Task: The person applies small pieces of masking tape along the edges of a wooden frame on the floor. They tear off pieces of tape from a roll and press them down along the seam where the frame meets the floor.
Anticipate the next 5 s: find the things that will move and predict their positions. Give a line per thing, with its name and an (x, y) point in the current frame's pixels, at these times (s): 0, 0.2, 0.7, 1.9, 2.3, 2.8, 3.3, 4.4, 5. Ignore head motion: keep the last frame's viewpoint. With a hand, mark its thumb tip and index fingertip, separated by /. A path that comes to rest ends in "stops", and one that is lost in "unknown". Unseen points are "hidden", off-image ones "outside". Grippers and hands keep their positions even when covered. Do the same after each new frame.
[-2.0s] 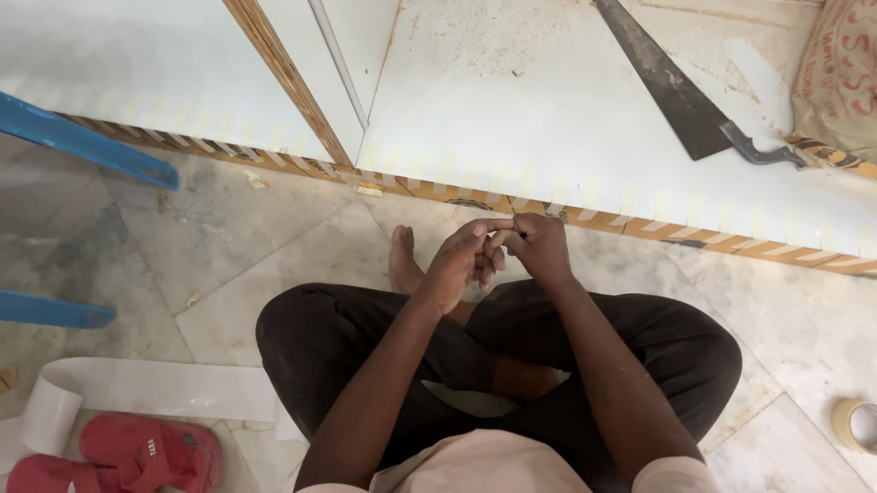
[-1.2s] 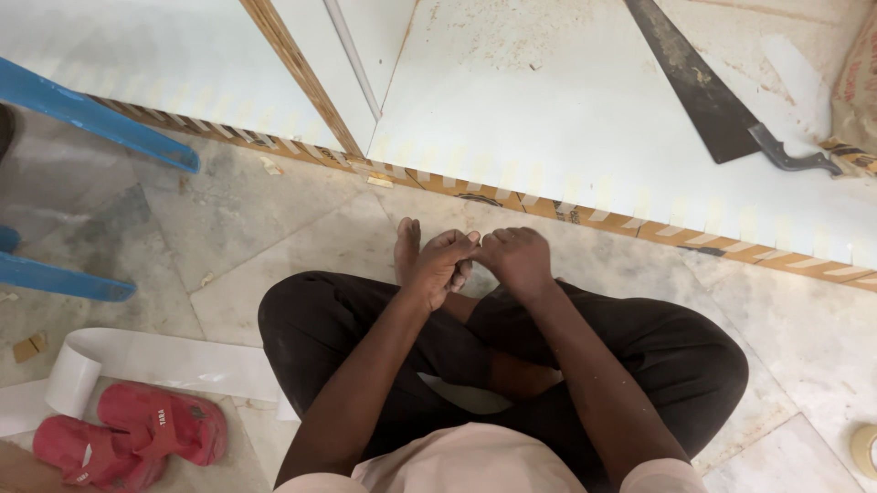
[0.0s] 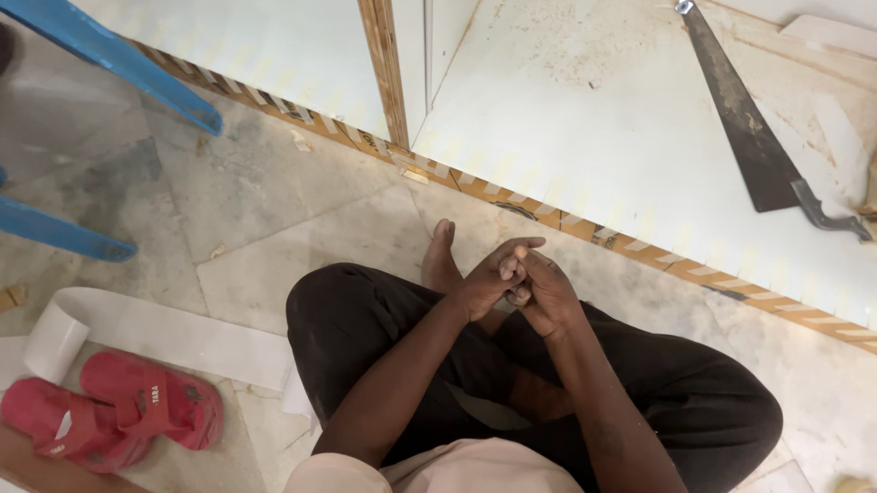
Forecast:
left hand: (531, 269)/(541, 243) (538, 271)/(541, 235) (513, 247)/(507, 241) (506, 237)/(505, 241) (503, 246)/(503, 245) (471, 215)/(468, 224) (504, 241)/(500, 223) (467, 220)/(466, 224) (550, 256)/(562, 253)
right hand: (522, 247)/(514, 269) (535, 239)/(526, 269) (554, 248)/(547, 240) (521, 273)/(508, 237) (513, 271)/(504, 230) (538, 251)/(529, 223) (530, 258)/(544, 213) (482, 281)/(499, 233) (587, 252)/(574, 223)

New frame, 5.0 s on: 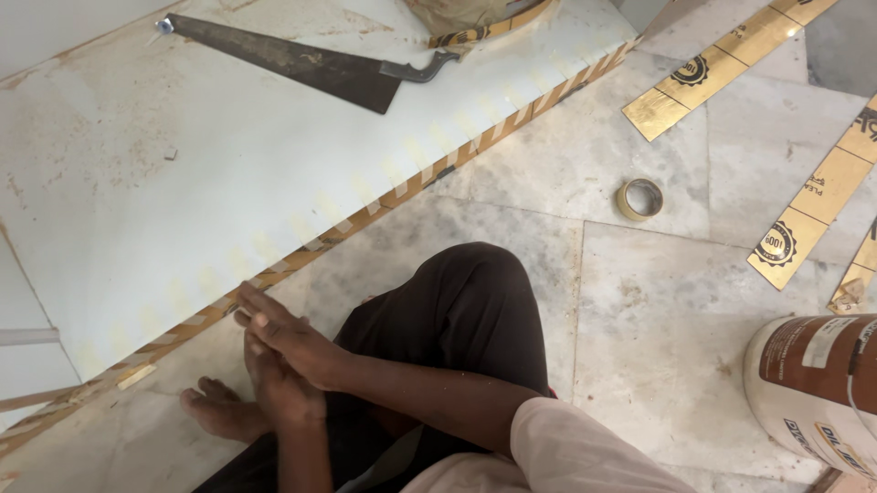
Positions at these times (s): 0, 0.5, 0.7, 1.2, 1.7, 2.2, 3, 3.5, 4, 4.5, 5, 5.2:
left hand: (255, 341)/(271, 318) (373, 219)/(368, 213) (455, 168)/(439, 140) (467, 135)/(447, 104) (507, 124)/(493, 92) (509, 119)/(490, 89) (506, 119)/(490, 88) (502, 119)/(489, 88) (502, 117)/(489, 87) (502, 116)/(490, 84) (499, 117)/(487, 84) (495, 115)/(481, 81)
right hand: (257, 322)/(245, 294) (475, 164)/(464, 141) (555, 137)/(540, 102) (510, 119)/(490, 93) (568, 76)/(558, 54) (580, 72)/(566, 49) (550, 87)/(542, 62) (530, 99)/(514, 76) (613, 62)/(603, 45) (644, 64)/(645, 41) (606, 49)/(603, 22) (511, 67)/(519, 58)

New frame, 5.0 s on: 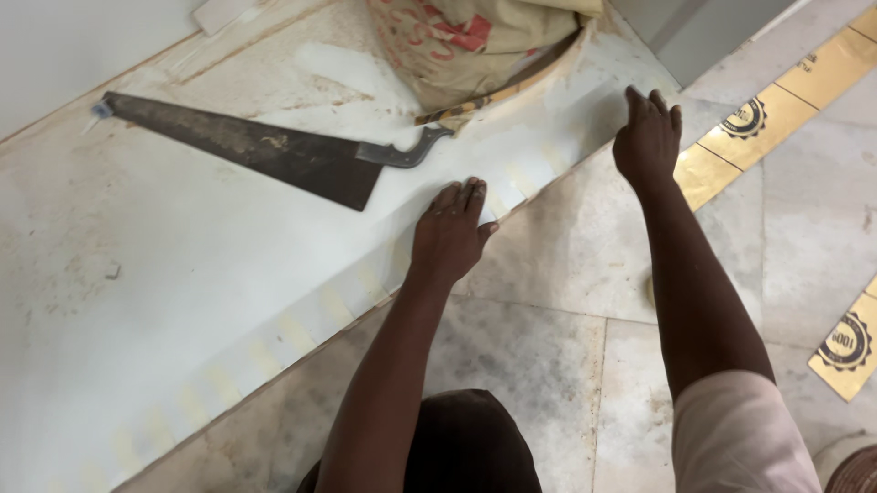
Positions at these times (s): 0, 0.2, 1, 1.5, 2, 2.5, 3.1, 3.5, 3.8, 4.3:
left hand: (493, 224)/(478, 183) (487, 229)/(470, 184) outside (237, 487)/(244, 478) (236, 476)/(245, 465) (230, 400)/(238, 435) (210, 406)/(221, 398) (211, 419)/(218, 395) (216, 417)/(223, 390) (141, 459)/(132, 448)
right hand: (631, 122)/(628, 88) (507, 168)/(517, 160) outside (258, 387)/(291, 400) (264, 366)/(300, 373) (256, 374)/(292, 364) (271, 384)/(265, 385) (252, 384)/(245, 375) (264, 373)/(257, 364) (308, 325)/(301, 311)

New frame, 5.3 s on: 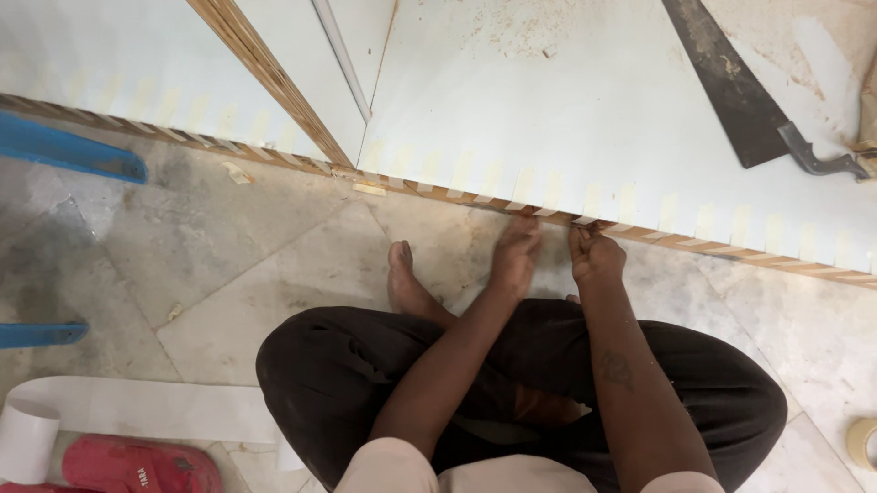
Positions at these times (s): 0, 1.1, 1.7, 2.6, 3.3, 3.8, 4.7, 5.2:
left hand: (535, 233)/(525, 215) (451, 209)/(423, 188) (304, 176)/(317, 170) (279, 164)/(255, 150) (273, 167)/(238, 159) (322, 228)/(315, 210) (437, 212)/(433, 200) (369, 189)/(367, 180)
right hand: (587, 238)/(589, 226) (561, 232)/(558, 223) (541, 229)/(535, 222) (521, 226)/(516, 214) (532, 241)/(523, 231) (555, 236)/(548, 225) (664, 260)/(660, 249) (647, 252)/(651, 240)

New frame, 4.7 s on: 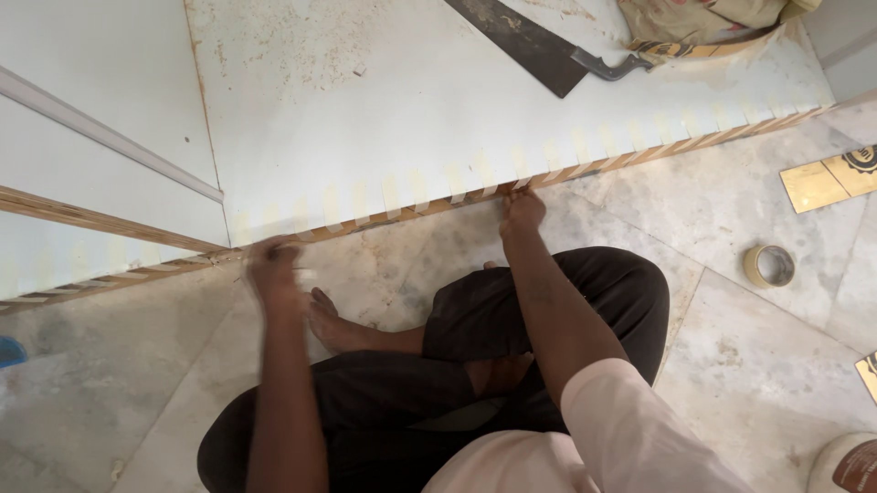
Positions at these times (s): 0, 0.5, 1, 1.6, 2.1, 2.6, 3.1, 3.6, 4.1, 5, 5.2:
left hand: (296, 249)/(286, 239) (198, 264)/(194, 256) (382, 280)/(376, 252) (426, 278)/(421, 257) (420, 282)/(416, 267) (520, 232)/(532, 214) (568, 213)/(584, 194) (571, 207)/(590, 189) (576, 212)/(589, 197) stops
right hand: (522, 189)/(515, 182) (508, 189)/(506, 178) (579, 171)/(577, 160) (567, 176)/(564, 168) (493, 196)/(494, 193) (605, 201)/(617, 178) (607, 196)/(646, 169) (667, 168)/(708, 155) (678, 150)/(707, 153) (661, 172)/(681, 158) (661, 174)/(689, 160)

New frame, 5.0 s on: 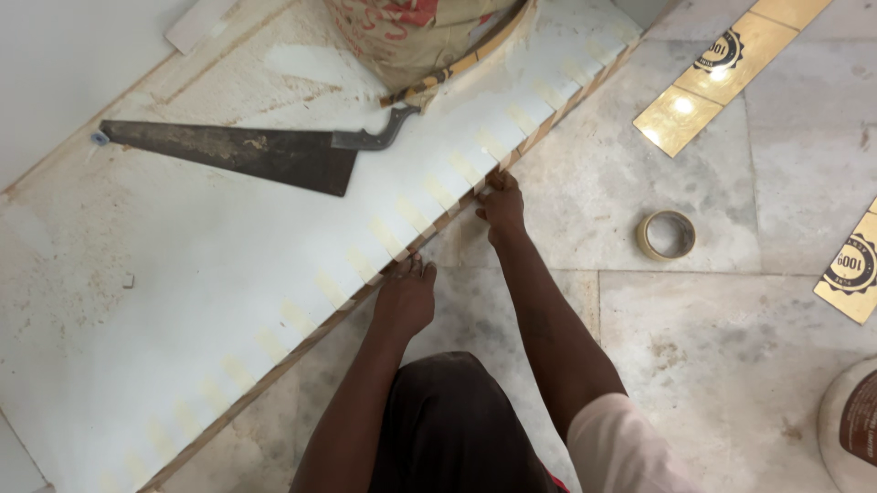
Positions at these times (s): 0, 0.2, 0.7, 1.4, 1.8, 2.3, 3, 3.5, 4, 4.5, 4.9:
left hand: (423, 287)/(428, 264) (425, 286)/(429, 261) (456, 295)/(453, 250) (459, 284)/(462, 233) (460, 283)/(465, 235) (455, 305)/(452, 256) (295, 428)/(289, 422) (305, 409)/(305, 399) (313, 371)/(312, 349) (302, 379)/(307, 364) (287, 398)/(293, 378)
right hand: (485, 194)/(500, 164) (484, 199)/(505, 166) (510, 166)/(537, 145) (597, 91)/(606, 70) (583, 96)/(583, 77) (462, 204)/(469, 186) (438, 247)/(435, 248) (427, 267)/(427, 278) (410, 269)/(399, 246) (396, 264)/(403, 254) (319, 345)/(346, 313)

